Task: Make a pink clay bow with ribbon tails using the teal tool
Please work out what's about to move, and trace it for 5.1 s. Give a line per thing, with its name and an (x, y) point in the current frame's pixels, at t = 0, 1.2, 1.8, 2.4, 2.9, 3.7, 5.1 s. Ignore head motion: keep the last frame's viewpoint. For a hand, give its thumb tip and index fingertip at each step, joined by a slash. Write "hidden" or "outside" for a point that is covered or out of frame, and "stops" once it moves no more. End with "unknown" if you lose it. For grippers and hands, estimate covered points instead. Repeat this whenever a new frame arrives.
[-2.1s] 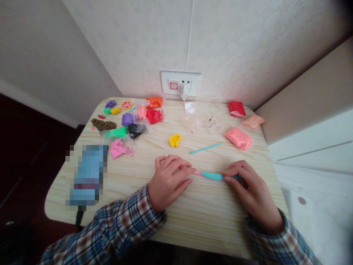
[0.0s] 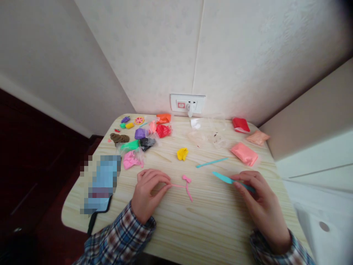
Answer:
teal plastic clay knife: (232, 182) (195, 190) (192, 193) (184, 198) (184, 197) (188, 194) (199, 191)
thin pink clay strip: (176, 186) (172, 190) (169, 192) (173, 189) (173, 189) (168, 192) (174, 190)
left hand: (170, 183)/(170, 186) (168, 192)/(166, 190) (163, 196)/(163, 196) (159, 192)/(160, 191) (163, 193)/(164, 193) (167, 193)/(166, 192) (167, 193)/(168, 197)
right hand: (235, 184)/(231, 180) (200, 191)/(194, 189) (197, 194)/(192, 192) (191, 198)/(185, 198) (189, 197)/(184, 197) (192, 194)/(187, 193) (201, 192)/(199, 190)

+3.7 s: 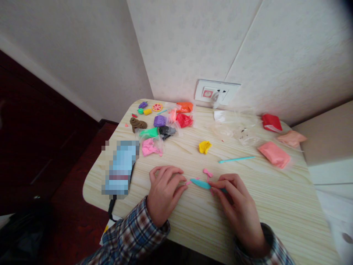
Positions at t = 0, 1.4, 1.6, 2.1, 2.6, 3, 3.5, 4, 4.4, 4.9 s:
teal plastic clay knife: (210, 187) (223, 186) (219, 187) (221, 187) (222, 187) (220, 187) (216, 189) (212, 190) (210, 189) (206, 188)
thin pink clay strip: (189, 183) (195, 182) (195, 183) (197, 185) (197, 183) (195, 181) (193, 182) (191, 182) (190, 182) (187, 180)
left hand: (187, 183)/(186, 182) (187, 184)/(189, 188) (188, 184)/(189, 185) (191, 184)/(192, 185) (191, 182)/(191, 184) (190, 181)/(190, 180) (188, 180)/(188, 182) (188, 180)/(188, 182) (188, 180)/(188, 182) (184, 177)/(187, 178)
right hand: (214, 188)/(209, 186) (226, 187)/(223, 185) (222, 190)/(219, 187) (224, 189)/(221, 187) (225, 189)/(222, 186) (224, 189)/(221, 186) (219, 190)/(217, 188) (216, 191)/(215, 190) (214, 190)/(211, 187) (211, 189)/(208, 188)

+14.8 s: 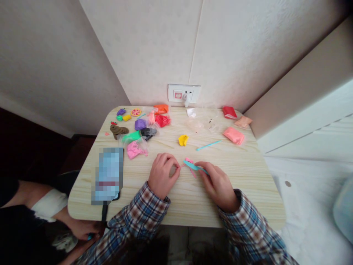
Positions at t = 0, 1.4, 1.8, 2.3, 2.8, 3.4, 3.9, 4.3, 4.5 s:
teal plastic clay knife: (197, 169) (199, 172) (213, 166) (212, 165) (211, 165) (211, 160) (222, 166) stops
right hand: (200, 171)/(194, 166) (203, 175)/(197, 172) (213, 168)/(211, 165) (212, 168)/(210, 165) (212, 168)/(210, 165) (211, 162)/(209, 155) (189, 164)/(187, 161) (192, 162)/(189, 160) (194, 160)/(190, 158)

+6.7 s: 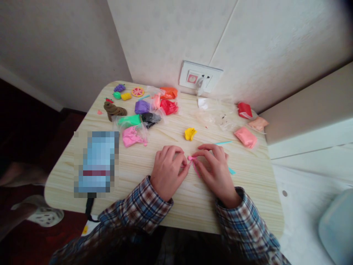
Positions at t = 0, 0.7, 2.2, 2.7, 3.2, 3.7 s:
thin pink clay strip: (189, 162) (189, 162) (195, 160) (197, 159) hidden hidden
pink clay bow with a tail: (191, 158) (192, 158) (199, 155) (200, 155) stops
left hand: (188, 163)/(186, 165) (186, 164)/(187, 164) (194, 161)/(195, 160) (196, 157)/(196, 157) (200, 158)/(198, 153) (200, 157)/(198, 147)
right hand: (196, 160)/(193, 157) (196, 160)/(194, 157) (202, 159)/(201, 155) stops

